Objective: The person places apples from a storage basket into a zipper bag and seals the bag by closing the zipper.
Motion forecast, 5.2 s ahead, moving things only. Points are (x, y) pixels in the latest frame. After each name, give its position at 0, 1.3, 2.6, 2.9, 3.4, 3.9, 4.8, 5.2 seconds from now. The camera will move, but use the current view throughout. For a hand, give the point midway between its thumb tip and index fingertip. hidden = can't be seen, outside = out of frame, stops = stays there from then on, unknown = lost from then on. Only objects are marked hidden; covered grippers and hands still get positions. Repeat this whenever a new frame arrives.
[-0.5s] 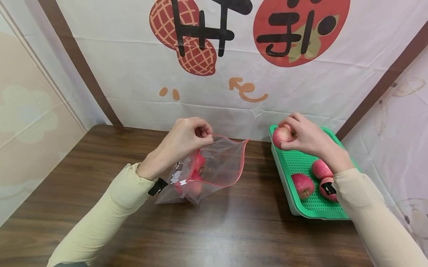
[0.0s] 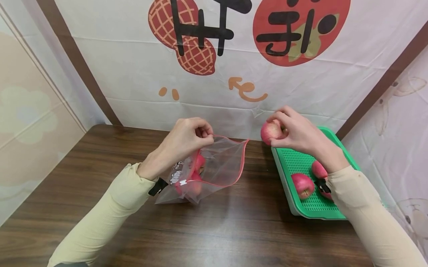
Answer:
red and yellow apple: (272, 133) (233, 146) (229, 143) (209, 170) stops
right hand: (260, 133) (223, 146) (216, 142) (219, 137) (239, 136) (258, 135) (283, 141) (291, 145)

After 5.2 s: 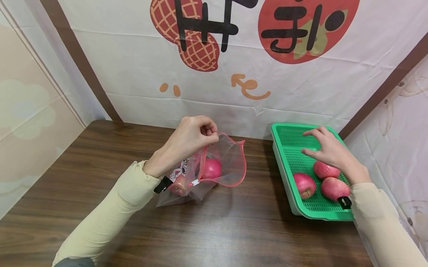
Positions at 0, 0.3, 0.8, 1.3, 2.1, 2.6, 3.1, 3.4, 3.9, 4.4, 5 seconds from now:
red apple: (326, 169) (326, 169) (326, 169) (326, 169) (324, 167) (323, 162) (324, 157) (323, 155) (320, 149) (311, 142) (306, 140)
right hand: (294, 144) (299, 149) (300, 155) (303, 161) (307, 167) (306, 162) (306, 156) (305, 154) (301, 147) (293, 142) (287, 139)

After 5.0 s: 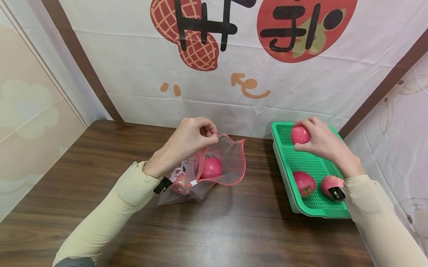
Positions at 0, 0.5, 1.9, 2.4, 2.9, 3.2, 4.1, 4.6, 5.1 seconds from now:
red apple: (301, 135) (292, 135) (253, 142) (239, 147) (231, 151) (228, 154) (216, 167) (214, 170) (215, 182)
right hand: (286, 137) (277, 137) (238, 144) (223, 150) (215, 153) (214, 156) (201, 168) (200, 167) (224, 155)

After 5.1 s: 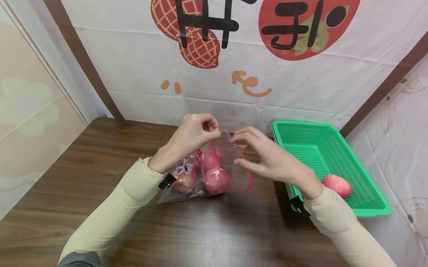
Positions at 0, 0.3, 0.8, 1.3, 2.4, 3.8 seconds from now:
right hand: (224, 153) (249, 144) (274, 142) (290, 142) (292, 158) (287, 177)

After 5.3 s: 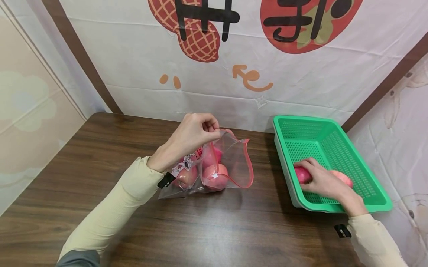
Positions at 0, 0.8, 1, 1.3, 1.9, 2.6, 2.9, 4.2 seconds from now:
deep pink apple: (303, 174) (307, 166) (307, 162) (307, 157) (302, 147) (292, 141) (282, 139) (241, 146)
right hand: (287, 175) (294, 166) (293, 163) (294, 158) (290, 147) (280, 142) (270, 140) (227, 149)

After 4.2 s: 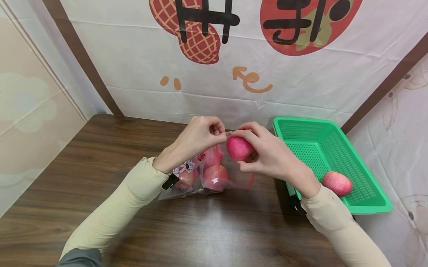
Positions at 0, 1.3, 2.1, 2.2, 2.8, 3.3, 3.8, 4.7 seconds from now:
deep pink apple: (241, 147) (234, 173) stops
right hand: (227, 150) (254, 137) (288, 138) (291, 139) (304, 148) (309, 155) (312, 160) (313, 170)

